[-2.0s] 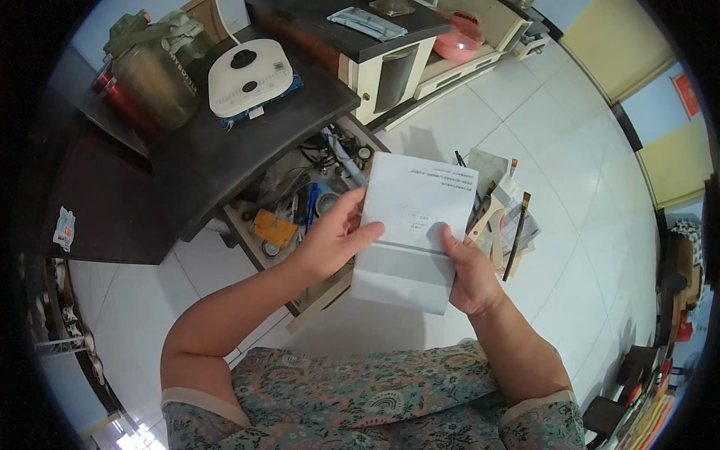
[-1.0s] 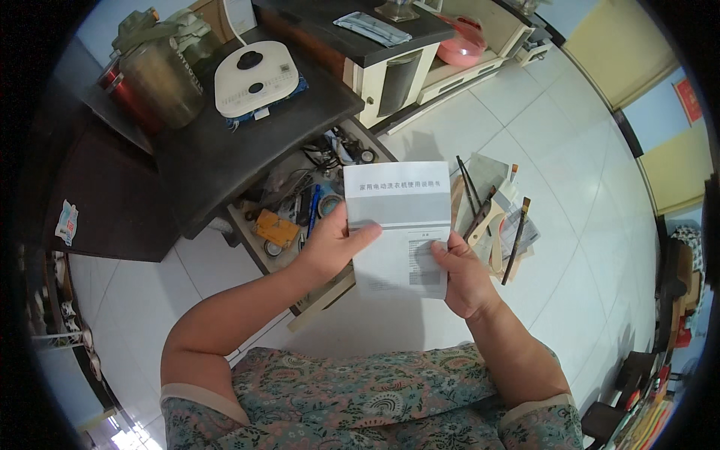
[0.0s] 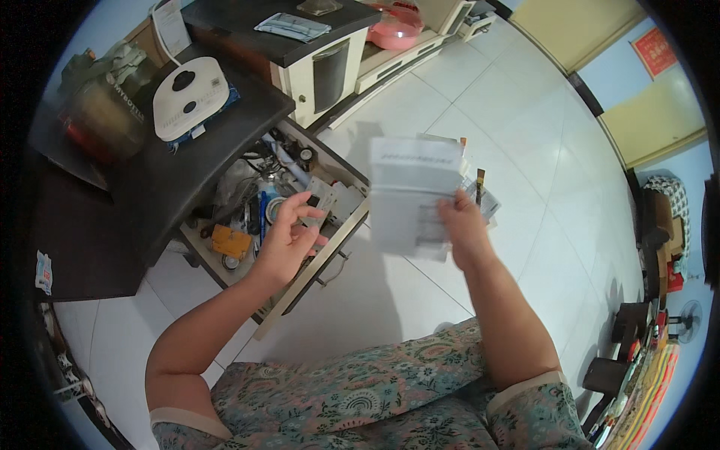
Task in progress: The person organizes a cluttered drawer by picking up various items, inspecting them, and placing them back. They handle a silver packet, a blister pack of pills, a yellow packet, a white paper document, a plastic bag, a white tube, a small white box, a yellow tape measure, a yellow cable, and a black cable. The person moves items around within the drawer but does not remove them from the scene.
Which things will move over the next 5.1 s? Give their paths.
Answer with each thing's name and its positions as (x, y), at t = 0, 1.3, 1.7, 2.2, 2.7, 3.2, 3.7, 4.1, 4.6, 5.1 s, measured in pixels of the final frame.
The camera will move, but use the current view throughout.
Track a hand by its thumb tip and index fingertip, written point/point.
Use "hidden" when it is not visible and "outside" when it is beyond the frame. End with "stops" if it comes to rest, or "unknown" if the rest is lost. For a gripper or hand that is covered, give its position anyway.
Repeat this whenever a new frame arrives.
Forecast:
white paper manual: (414, 197) (461, 201) (448, 203) stops
large clear plastic bag: (236, 186) (236, 186) (236, 186) (234, 197) (234, 216) (243, 215) (258, 224) (272, 215) stops
black smartphone: hidden hidden hidden hidden hidden hidden (248, 213) (254, 218) (235, 211) (232, 173)
left hand: (311, 231)/(309, 195) (285, 228)/(292, 221) (230, 196)/(213, 185) (238, 204)/(220, 182) (263, 235)/(252, 198) (244, 221)/(240, 201) (300, 239)/(310, 228) (267, 243)/(245, 200) (221, 205)/(248, 194) (215, 199)/(234, 167)
right hand: (438, 201)/(433, 191) (476, 198)/(494, 185) (360, 278)/(344, 255) (372, 300)/(356, 268) (372, 319)/(354, 292) (370, 321)/(353, 295) (368, 312)/(348, 286) stops

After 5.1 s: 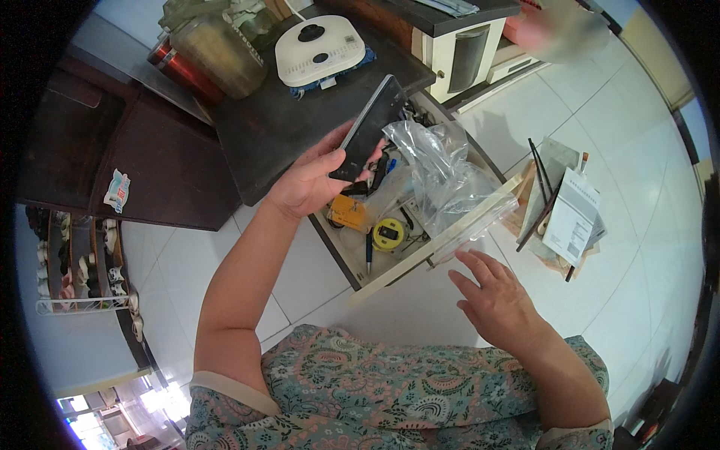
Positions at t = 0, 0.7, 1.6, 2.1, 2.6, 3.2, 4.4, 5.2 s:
large clear plastic bag: (441, 174) (441, 174) (434, 190) (444, 163) (450, 178) (397, 187) (438, 155) (441, 167)
clear zip bag: hidden hidden hidden (495, 241) (512, 243) (499, 249) (500, 289) (506, 277)
black smartphone: (369, 128) (331, 104) (324, 110) stops
left hand: (347, 150)/(367, 124) (324, 131)/(303, 81) (428, 200)/(434, 202) (423, 169)/(450, 177) (400, 165)/(411, 162) (428, 207)/(431, 198) (376, 135)/(388, 150) (365, 143)/(378, 152)
right hand: (466, 304)/(457, 272) (465, 306)/(458, 276) (474, 289)/(469, 256) (510, 231)/(495, 225) (524, 229)/(511, 233) (538, 221)/(525, 225) (504, 269)/(490, 247) (515, 224)/(511, 227)

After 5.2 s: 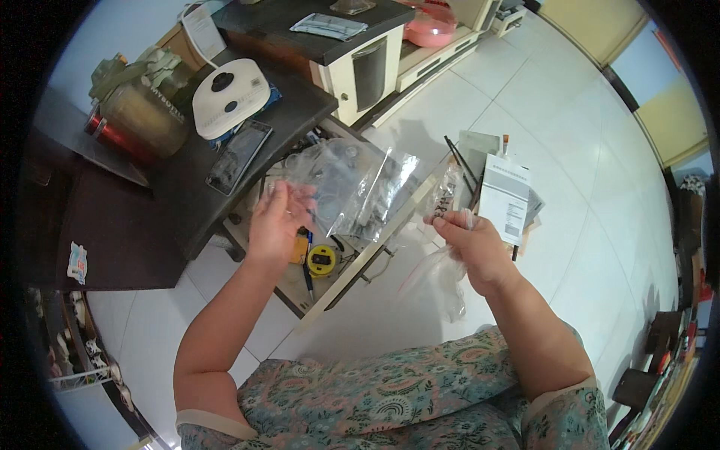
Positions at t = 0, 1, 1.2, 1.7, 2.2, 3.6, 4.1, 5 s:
large clear plastic bag: (351, 189) (363, 207) (414, 248) (455, 244) (437, 282) hidden (424, 278) (424, 278)
clear zip bag: (439, 276) (465, 269) (438, 302) hidden hidden hidden hidden hidden
pale blue-white tube: (332, 161) (332, 161) (332, 161) (332, 161) (332, 161) (332, 161) (324, 145) (304, 191)
left hand: (281, 181)/(294, 187) (339, 204)/(339, 200) (401, 245)/(403, 236) (412, 288)/(420, 278) (367, 276)/(369, 243) (343, 252)/(339, 250) (343, 183)/(355, 172) (297, 209)/(311, 200)
right hand: (435, 225)/(433, 227) (463, 208)/(465, 191) (414, 268)/(422, 205) (458, 260)/(453, 247) (438, 289)/(433, 259) (394, 254)/(387, 222) (392, 248)/(386, 229) (390, 246)/(387, 228)

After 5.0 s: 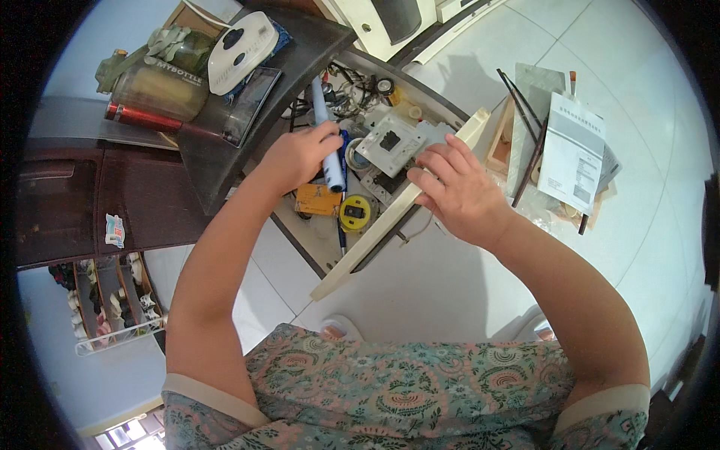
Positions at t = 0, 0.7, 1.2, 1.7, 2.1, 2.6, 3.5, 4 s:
pale blue-white tube: (326, 135) (314, 206) (352, 157) (363, 150) (354, 200) (232, 175) (223, 109) (227, 99)
left hand: (321, 156)/(335, 145) (310, 266)/(312, 266) (340, 256)/(353, 254) (339, 205)/(370, 199) (346, 220)/(387, 211) (295, 191)/(307, 176) (253, 93)/(266, 89) (271, 97)/(288, 89)
right hand: (423, 199)/(416, 176) (370, 209)/(365, 182) (335, 185)/(331, 172) (376, 118)/(370, 118) (361, 136)/(369, 155) (373, 148)/(366, 155) (397, 164)/(392, 165) (404, 241)/(384, 221)

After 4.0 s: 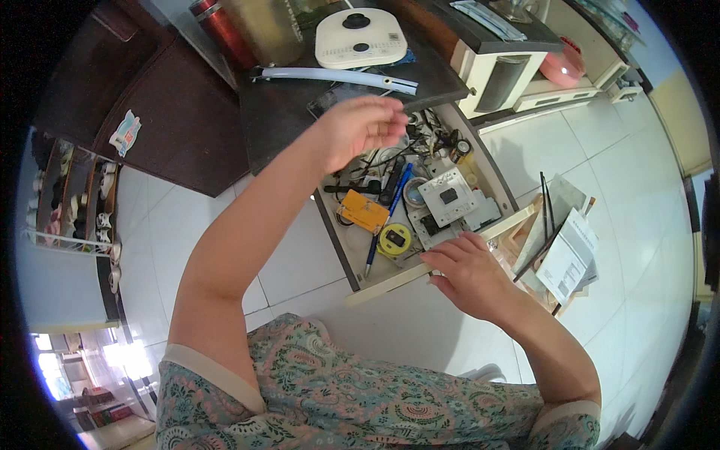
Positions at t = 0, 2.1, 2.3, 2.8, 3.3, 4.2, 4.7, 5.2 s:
cream wall switch plate: (448, 196) (512, 174) (512, 178) (503, 181) (459, 213) (568, 250) stops
wall socket plate with black back: (431, 226) (438, 224) (440, 226) (431, 156) (454, 201) (572, 247) stops
left hand: (388, 106)/(400, 107) (421, 219)/(416, 204) (424, 221)/(420, 211) (400, 156)/(405, 153) (428, 183)/(433, 171) (380, 238)/(394, 221) (368, 228)/(373, 219) (361, 248)/(349, 242)
right hand: (437, 279)/(429, 258) (531, 172)/(521, 170) (533, 175)/(522, 174) (526, 179)/(511, 179) (476, 199)/(466, 196) (586, 242)/(588, 238) (471, 251)/(474, 215) (416, 279)/(418, 255)

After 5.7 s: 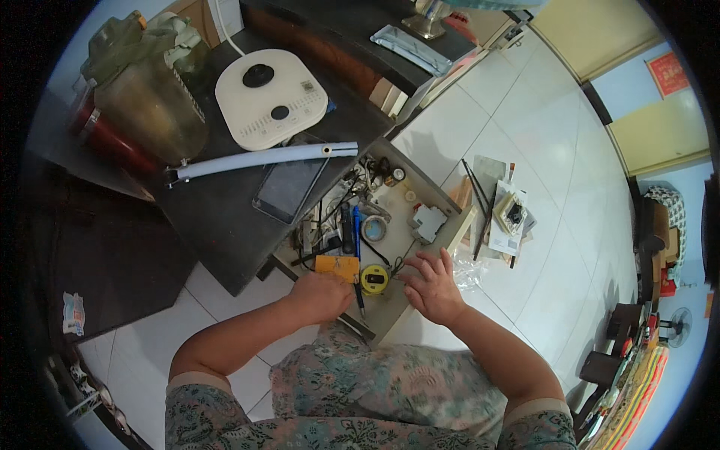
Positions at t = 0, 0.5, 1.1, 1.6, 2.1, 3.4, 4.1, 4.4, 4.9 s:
large black battery: (396, 175) (396, 175) (396, 175) (395, 172) (409, 201) (351, 109) stops
yellow tape measure: (374, 279) (374, 279) (374, 279) (374, 279) (374, 279) (374, 279) (391, 271) (401, 265) (410, 253)
left hand: (350, 296)/(339, 296) (336, 291)/(327, 291) (342, 282)/(334, 281) (397, 179)/(386, 159) (408, 210)/(405, 185) (372, 274)/(390, 259) (390, 259)/(394, 267) (398, 239)/(409, 263) (401, 269)/(402, 246)
right hand: (407, 290)/(404, 277) (398, 300)/(400, 285) (399, 298)/(401, 284) (402, 300)/(402, 281) (402, 296)/(404, 278) (422, 283)/(427, 250) (422, 279)/(425, 254) (418, 280)/(421, 255) (417, 271)/(421, 248)

